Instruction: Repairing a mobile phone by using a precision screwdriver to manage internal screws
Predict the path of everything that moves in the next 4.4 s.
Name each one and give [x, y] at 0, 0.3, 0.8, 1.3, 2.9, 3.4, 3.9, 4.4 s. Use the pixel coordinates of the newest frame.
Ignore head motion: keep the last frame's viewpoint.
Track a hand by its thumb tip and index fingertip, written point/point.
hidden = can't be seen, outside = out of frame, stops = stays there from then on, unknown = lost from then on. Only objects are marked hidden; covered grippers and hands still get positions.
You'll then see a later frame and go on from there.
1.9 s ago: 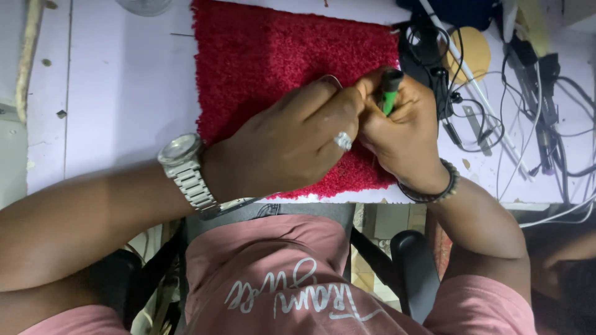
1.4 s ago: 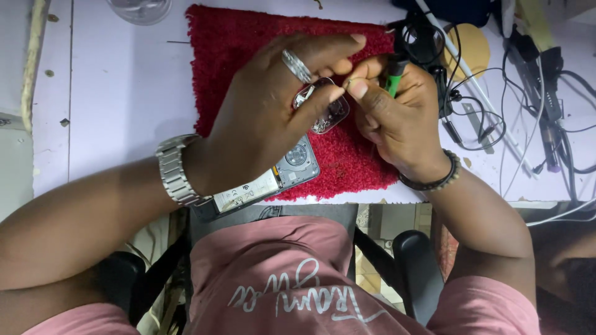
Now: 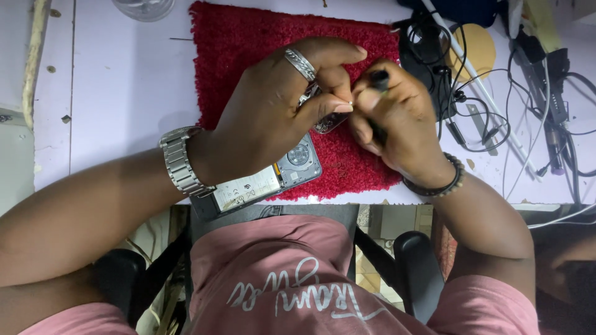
green and black precision screwdriver: [375, 104] [483, 82] [464, 105] [463, 103] [386, 140] [370, 161] [368, 159] [370, 168]
opened Nokia phone: [261, 180] [261, 180] [261, 180] [261, 180] [261, 180] [249, 169] [246, 170] [243, 168]
tiny silver screw: [351, 103] [347, 91] [349, 93] [348, 93] hidden hidden hidden hidden
left hand: [343, 100]/[359, 55] [337, 94]/[349, 42] [339, 94]/[352, 44] [335, 93]/[351, 47] [323, 62]/[283, 81] [267, 222]/[255, 179] [245, 225]/[238, 165] [295, 196]/[279, 177]
right hand: [361, 97]/[362, 96] [542, 115]/[508, 68] [537, 131]/[486, 96] [538, 126]/[487, 89] [420, 144]/[386, 139] [385, 169]/[358, 161] [381, 167]/[353, 161] [385, 179]/[356, 169]

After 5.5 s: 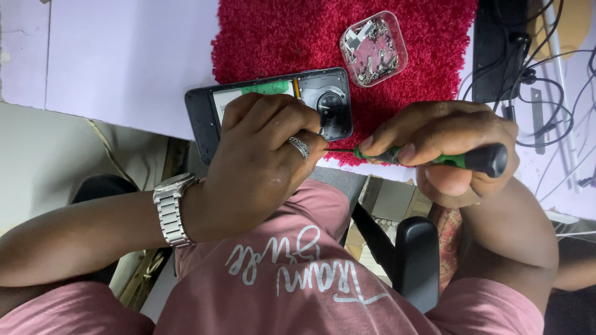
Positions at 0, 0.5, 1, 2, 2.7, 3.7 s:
green and black precision screwdriver: [424, 156] [423, 153] [419, 142] [395, 143] [370, 145] [396, 137]
left hand: [314, 126]/[307, 148] [329, 157]/[330, 127] [301, 151]/[295, 105] [296, 158]/[288, 111] [297, 154]/[288, 109] [296, 152]/[286, 111]
right hand: [454, 177]/[405, 157] [449, 174]/[404, 153] [439, 162]/[401, 141] [358, 177]/[407, 129] [369, 163]/[386, 143] [360, 165]/[392, 114]

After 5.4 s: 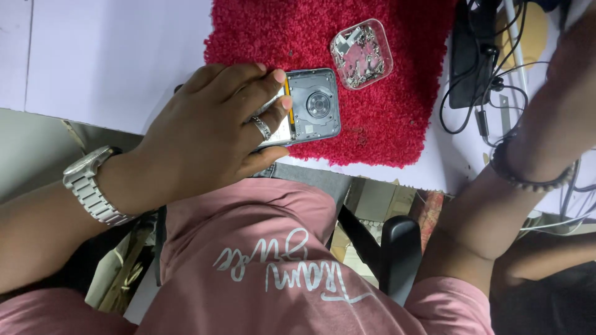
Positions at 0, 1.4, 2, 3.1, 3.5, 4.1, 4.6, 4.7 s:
green and black precision screwdriver: hidden [472, 7] [444, 13] [400, 89] [384, 83] [377, 91] [329, 138] [332, 137]
opened Nokia phone: [263, 111] [269, 117] stops
left hand: [285, 151]/[275, 109] [276, 154]/[298, 120] [274, 153]/[298, 119] [272, 158]/[294, 116] stops
right hand: [587, 2]/[558, 63] [473, 14]/outside [395, 18]/outside [358, 99]/[488, 24] [341, 104]/[444, 41] [333, 111]/[434, 53] [325, 168]/[337, 130] [333, 169]/[330, 133]

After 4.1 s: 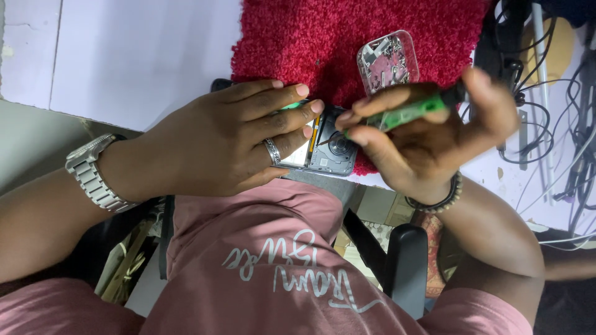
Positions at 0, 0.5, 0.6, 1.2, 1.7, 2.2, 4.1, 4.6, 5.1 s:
green and black precision screwdriver: [402, 114] [351, 158] [353, 157] [364, 153] [371, 150] [348, 151] hidden [505, 47] [501, 49]
left hand: [289, 172]/[311, 128] [288, 168]/[306, 129] [288, 168]/[310, 128] [292, 167]/[312, 126] [291, 170]/[305, 129] [290, 168]/[306, 131] [374, 40]/[386, 61] [398, 65]/[402, 73] [391, 73]/[432, 4]
right hand: [352, 127]/[471, 88] [344, 187]/[360, 152] [350, 188]/[352, 153] [355, 163]/[382, 180] [348, 158]/[320, 117] [346, 166]/[317, 138] unknown

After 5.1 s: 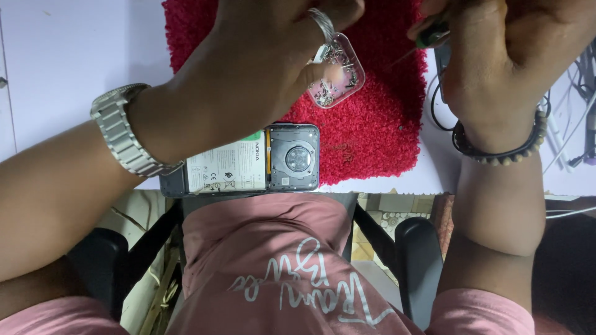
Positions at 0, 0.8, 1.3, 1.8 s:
green and black precision screwdriver: [432, 35] [388, 50] [388, 38] [456, 14]
left hand: [333, 82]/[347, 8] [328, 125]/[352, 15] [306, 115]/[339, 9] [297, 86]/[338, 41]
right hand: outside/[439, 16] outside outside [424, 6]/[435, 3]

